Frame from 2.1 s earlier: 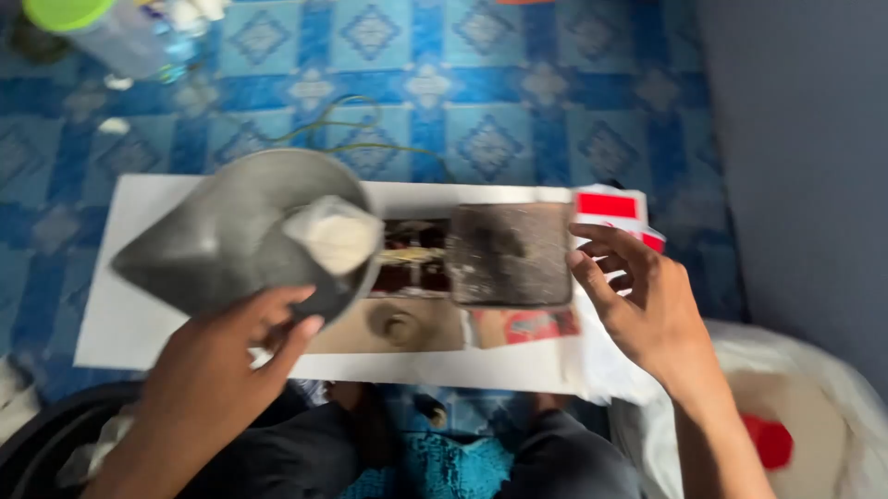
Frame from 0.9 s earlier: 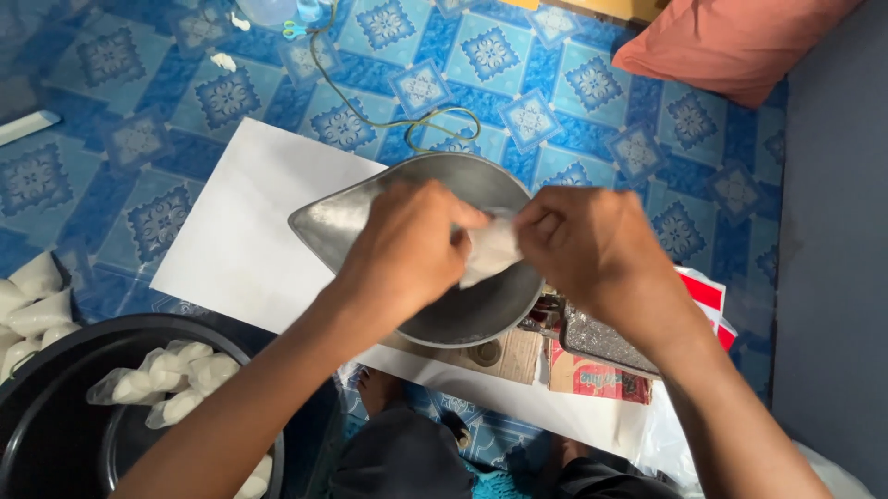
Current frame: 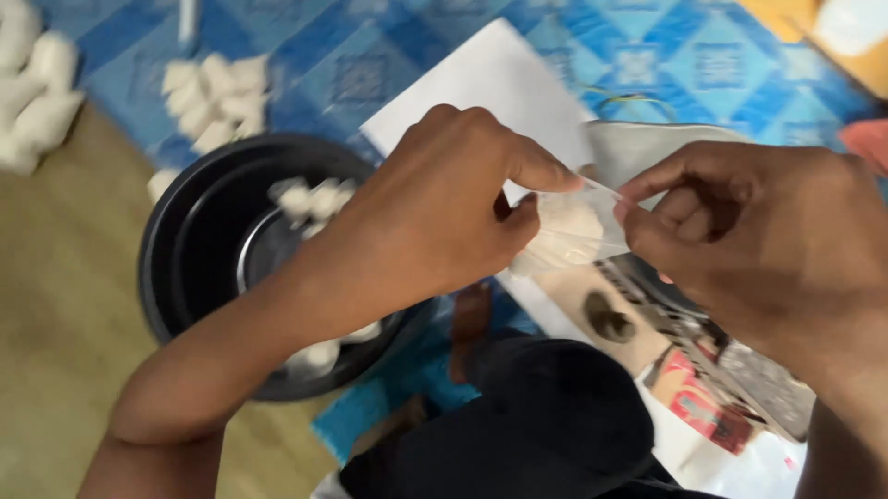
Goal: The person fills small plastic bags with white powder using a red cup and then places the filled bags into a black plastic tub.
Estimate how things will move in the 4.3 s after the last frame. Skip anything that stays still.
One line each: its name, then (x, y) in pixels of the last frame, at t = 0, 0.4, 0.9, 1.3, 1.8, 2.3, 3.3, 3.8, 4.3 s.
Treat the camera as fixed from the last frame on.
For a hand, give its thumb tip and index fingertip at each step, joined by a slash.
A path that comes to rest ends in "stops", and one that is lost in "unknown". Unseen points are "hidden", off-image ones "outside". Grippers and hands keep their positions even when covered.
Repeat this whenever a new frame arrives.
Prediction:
filled small plastic bag: (569, 229) (288, 257) (284, 224) (290, 225) (300, 225) (303, 224) (298, 235) stops
left hand: (538, 204)/(582, 177) (230, 260)/(266, 230) (253, 229)/(266, 208) (260, 227)/(277, 211) (274, 229)/(287, 213) (280, 225)/(280, 213) (423, 289)/(430, 269) (689, 410)/(709, 396) outside
right hand: (633, 206)/(628, 213) (301, 239)/(296, 249) (287, 207)/(286, 207) (295, 213)/(296, 212) (306, 212)/(306, 213) (310, 214)/(311, 211) (524, 273)/(530, 247) outside outside

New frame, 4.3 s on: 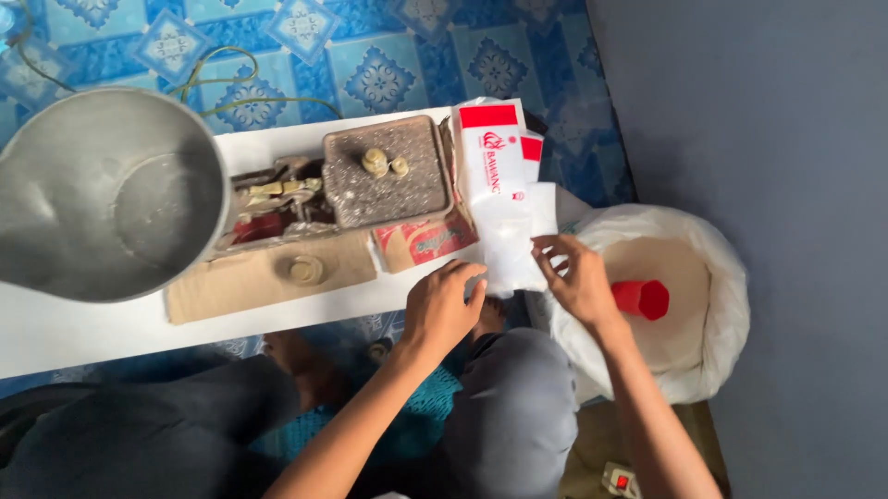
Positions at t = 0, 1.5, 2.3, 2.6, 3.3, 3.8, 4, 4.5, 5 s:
left hand: (482, 283)/(483, 271) outside outside outside outside stops
right hand: (533, 255)/(532, 246) outside outside outside outside outside outside outside outside

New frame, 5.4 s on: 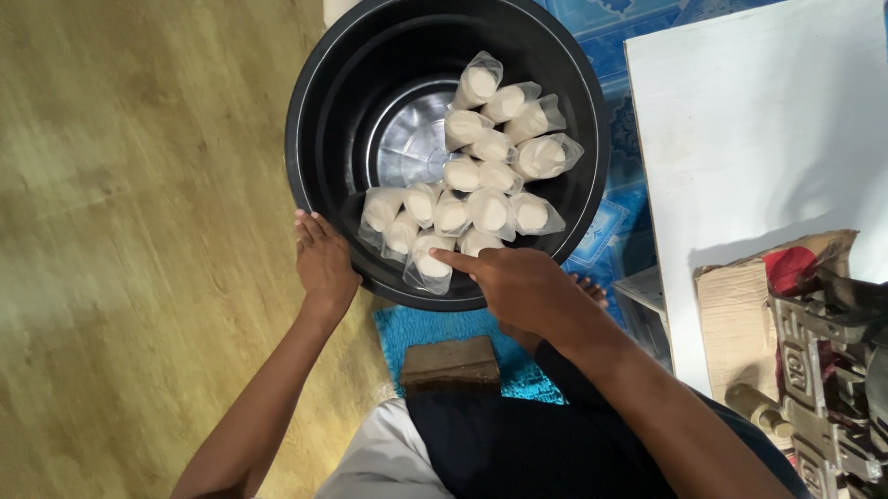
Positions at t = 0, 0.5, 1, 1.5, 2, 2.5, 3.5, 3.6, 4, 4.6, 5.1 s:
left hand: (360, 287)/(314, 218) (358, 286)/(315, 219) (360, 286)/(317, 218) (367, 283)/(321, 215) (765, 346)/(796, 300) (637, 402)/(639, 369) (438, 334)/(431, 306) (438, 335)/(430, 306) (437, 335)/(430, 307) (500, 346)/(491, 301) outside
right hand: (469, 265)/(445, 236) (479, 271)/(451, 235) (541, 221)/(526, 177) (680, 217)/(691, 138) outside outside (559, 240)/(538, 205) (556, 241)/(536, 206) (557, 246)/(537, 210) (699, 296)/(706, 222) outside

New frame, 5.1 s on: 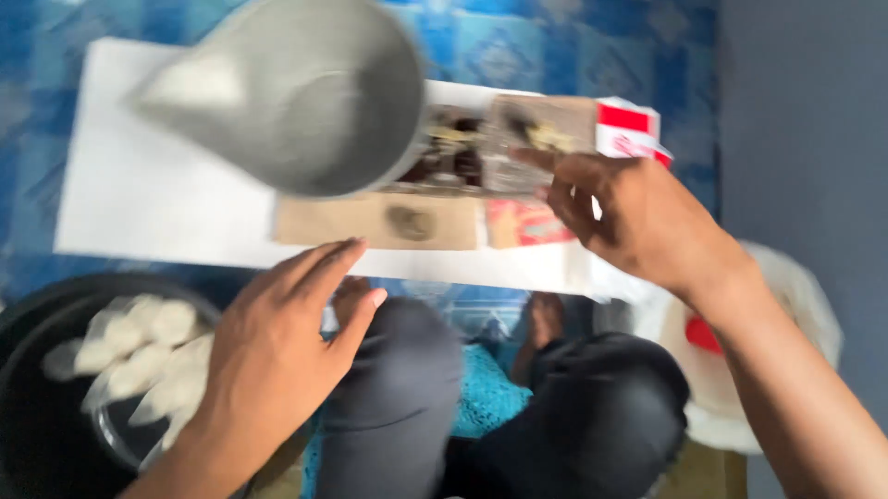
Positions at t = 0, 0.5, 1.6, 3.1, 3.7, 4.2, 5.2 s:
small clear plastic bag: hidden (653, 241) (749, 277) (762, 311) (777, 308) (779, 313) (761, 330)
red plastic cup: (702, 334) (702, 334) (702, 334) (700, 329) (696, 336) (720, 361) (789, 365)
left hand: (374, 295)/(360, 245) (608, 273)/(610, 265) (731, 256)/(724, 255) (755, 300)/(773, 296) (775, 299)/(795, 296) (775, 299)/(788, 303) (755, 326)/(778, 325)
right hand: (556, 198)/(582, 215) (641, 274)/(643, 253) (820, 280)/(805, 277) (741, 333)/(740, 326) (702, 330)/(730, 324) (773, 347)/(763, 349) (842, 347)/(850, 362)

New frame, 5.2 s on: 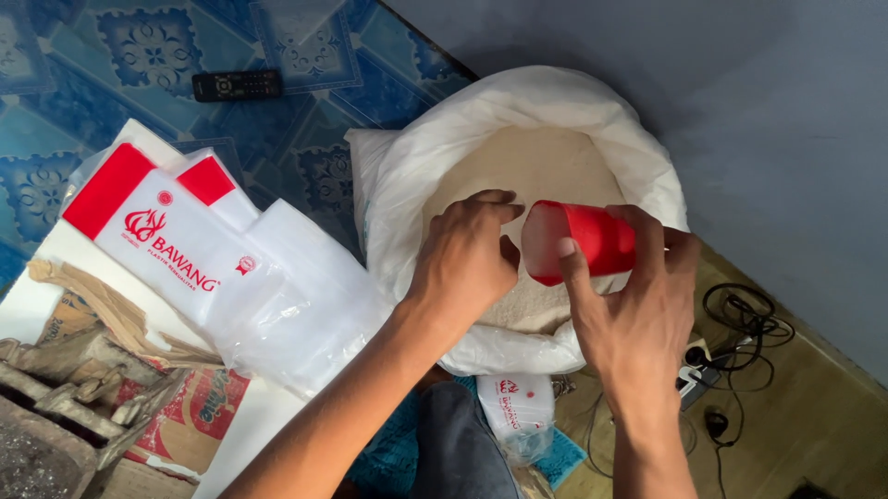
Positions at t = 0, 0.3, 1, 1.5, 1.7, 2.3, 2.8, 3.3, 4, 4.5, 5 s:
small clear plastic bag: (511, 238) (517, 238) (520, 231) (513, 231) (506, 233) (506, 230) (488, 229) (495, 223) (500, 217) (497, 212) (485, 219)
red plastic cup: (580, 243) (593, 244) (591, 243) (588, 239) (581, 239) (603, 221) (589, 216) (551, 241) (604, 215) (574, 188) (559, 187)
left hand: (495, 252)/(521, 209) (507, 250)/(526, 205) (518, 251)/(522, 204) (516, 244)/(525, 204) (506, 249)/(527, 208) (488, 251)/(495, 210) (478, 256)/(478, 208) (489, 250)/(488, 199) (499, 243)/(491, 186) (507, 235)/(498, 182) (497, 236)/(496, 184)
right hand: (565, 245)/(615, 210) (570, 248)/(628, 210) (547, 253)/(620, 209) (524, 255)/(604, 202) (515, 257)/(598, 201) (610, 217)/(641, 186) (565, 245)/(571, 208) (530, 258)/(558, 220) (603, 219)/(653, 181) (531, 229)/(602, 160) (514, 239)/(577, 169)

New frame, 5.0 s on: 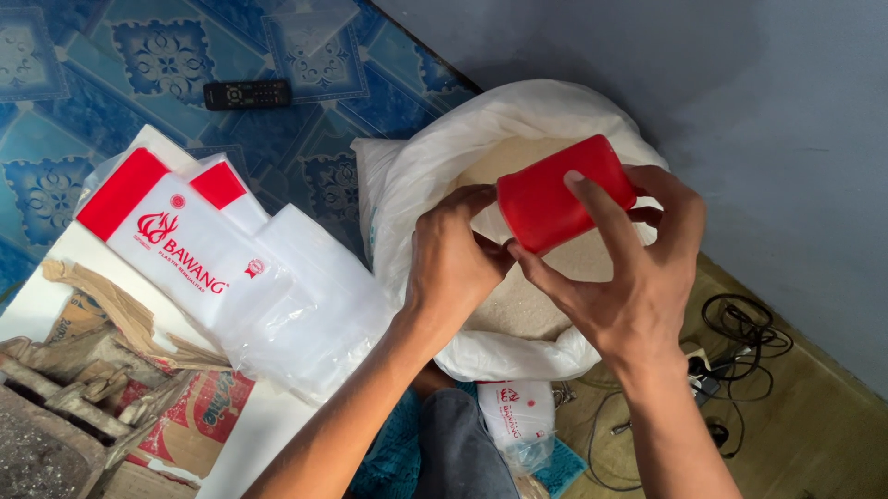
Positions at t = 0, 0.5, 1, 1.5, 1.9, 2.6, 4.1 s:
small clear plastic bag: (490, 225) (503, 218) (491, 223) (487, 207) (507, 214) (525, 234) outside
red plastic cup: (563, 193) (614, 185) (533, 233) stops
left hand: (502, 241)/(501, 191) (504, 242)/(499, 191) (482, 247)/(487, 199) (453, 221)/(468, 200) (468, 221)/(484, 196) (481, 234)/(498, 203) outside
right hand: (519, 243)/(581, 176) (560, 228)/(648, 168) (595, 225)/(594, 201) (522, 207)/(522, 211) (543, 210)/(541, 214) (587, 233)/(576, 228) outside

